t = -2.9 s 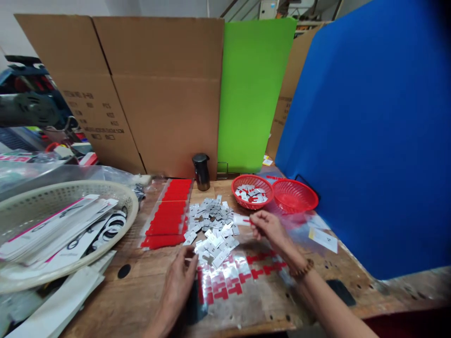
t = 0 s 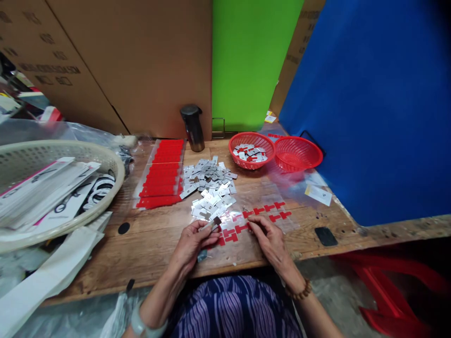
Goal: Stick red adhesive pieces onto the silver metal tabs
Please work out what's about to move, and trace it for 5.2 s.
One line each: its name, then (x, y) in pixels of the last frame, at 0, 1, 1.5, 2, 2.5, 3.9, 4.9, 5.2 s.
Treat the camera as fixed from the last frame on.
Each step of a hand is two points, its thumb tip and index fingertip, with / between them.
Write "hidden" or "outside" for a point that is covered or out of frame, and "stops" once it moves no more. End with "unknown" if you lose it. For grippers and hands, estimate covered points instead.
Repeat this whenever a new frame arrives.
silver metal tab: (212, 223) (219, 225) (218, 225) (218, 225) (224, 231) (233, 243) stops
red adhesive piece: hidden hidden hidden (231, 240) (240, 235) (241, 243) stops
left hand: (215, 228)/(212, 226) (222, 227)/(218, 225) (224, 227)/(219, 225) (222, 227)/(217, 224) (230, 238)/(225, 227) (241, 252)/(237, 236) (240, 250)/(236, 236) (242, 246)/(236, 235)
right hand: (251, 225)/(246, 222) (238, 236)/(236, 238) (239, 237)/(234, 238) (239, 242)/(238, 248) (247, 234)/(248, 238) (249, 242)/(248, 246) stops

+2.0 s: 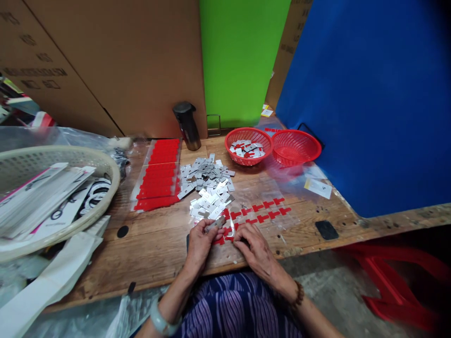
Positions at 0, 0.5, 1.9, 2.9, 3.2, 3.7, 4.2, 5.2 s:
silver metal tab: (217, 224) (223, 230) (231, 242) (231, 241) (230, 239) (229, 235) (228, 235) (226, 238)
red adhesive piece: (230, 238) (239, 233) (240, 241) (239, 242) (239, 239) (235, 235) stops
left hand: (221, 226)/(216, 222) (229, 236)/(224, 226) (240, 250)/(235, 235) (239, 249)/(235, 235) (241, 245)/(235, 234) (236, 237)/(230, 230) (236, 240)/(231, 232) (235, 242)/(229, 232)
right hand: (239, 241)/(237, 246) (246, 232)/(247, 235) (248, 240)/(247, 244) (247, 241)/(248, 243) (246, 241)/(246, 244) (244, 240)/(243, 244) (246, 234)/(242, 235) (245, 237)/(240, 238)

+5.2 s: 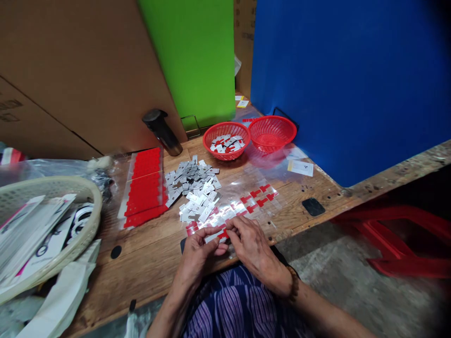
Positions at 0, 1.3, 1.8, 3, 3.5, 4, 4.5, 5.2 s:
silver metal tab: hidden hidden hidden hidden (198, 190) (204, 217) (208, 228) (200, 223)
left hand: (223, 239)/(219, 230) (220, 237)/(217, 233) (219, 235)/(218, 235) (206, 244)/(211, 234) (211, 236)/(212, 223) (195, 215)/(202, 215) (207, 228)/(204, 224) (202, 224)/(199, 221)
right hand: (232, 232)/(227, 234) (220, 233)/(222, 234) (216, 236)/(223, 237) (203, 202)/(201, 201) (202, 189)/(207, 190) (216, 214)/(213, 220) (218, 229)/(212, 222) (223, 207)/(218, 207)

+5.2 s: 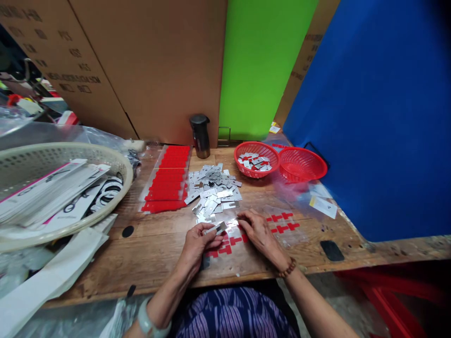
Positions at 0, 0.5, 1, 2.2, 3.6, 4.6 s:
silver metal tab: (216, 229) (215, 225) (216, 224) (225, 239) stops
red adhesive piece: hidden hidden (231, 224) (235, 240) stops
left hand: (217, 231)/(214, 227) (217, 228)/(214, 223) (218, 227)/(215, 220) (230, 246)/(228, 234) (232, 247)/(230, 235) (235, 243)/(229, 235)
right hand: (242, 221)/(237, 220) (238, 221)/(235, 220) (240, 222)/(236, 224) (241, 237)/(243, 240) (242, 240)/(242, 243) (244, 241)/(243, 244)

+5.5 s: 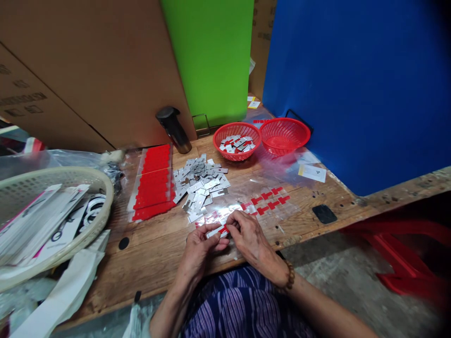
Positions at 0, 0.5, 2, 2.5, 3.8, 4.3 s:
silver metal tab: hidden hidden hidden hidden (224, 248) (206, 230)
left hand: (224, 233)/(220, 226) (224, 232)/(219, 224) (207, 231)/(208, 227) (206, 231)/(208, 227) (225, 243)/(229, 248) (208, 231)/(209, 236)
right hand: (232, 225)/(230, 229) (231, 224)/(228, 225) (221, 156)/(225, 153) (201, 202)/(200, 208) (231, 237)/(228, 231) (238, 214)/(236, 209)

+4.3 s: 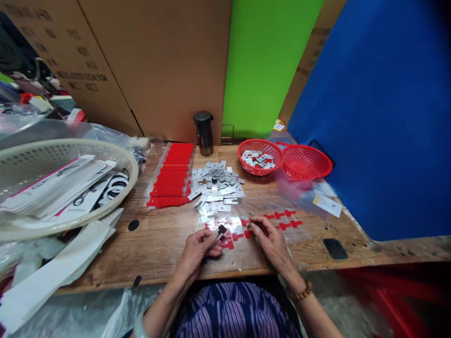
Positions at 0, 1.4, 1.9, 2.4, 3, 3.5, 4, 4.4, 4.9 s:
silver metal tab: (219, 233) (225, 219) (224, 219) (224, 218) (224, 217) (225, 230) (231, 236) stops
red adhesive piece: hidden hidden hidden hidden (236, 226) (239, 230) (240, 236) stops
clear backing sheet with red adhesive pieces: (254, 228) (265, 225) (265, 224) (266, 224) (266, 223) stops
left hand: (222, 234)/(220, 240) (228, 216)/(225, 220) (228, 216)/(225, 219) (227, 217)/(225, 219) (227, 217)/(225, 219) (230, 238)/(228, 226) (236, 245)/(233, 231) stops
right hand: (253, 225)/(250, 221) (243, 217)/(239, 216) (244, 218)/(241, 221) (243, 218)/(240, 221) (241, 225)/(240, 230) (246, 229)/(246, 229) (249, 235)/(248, 235) stops

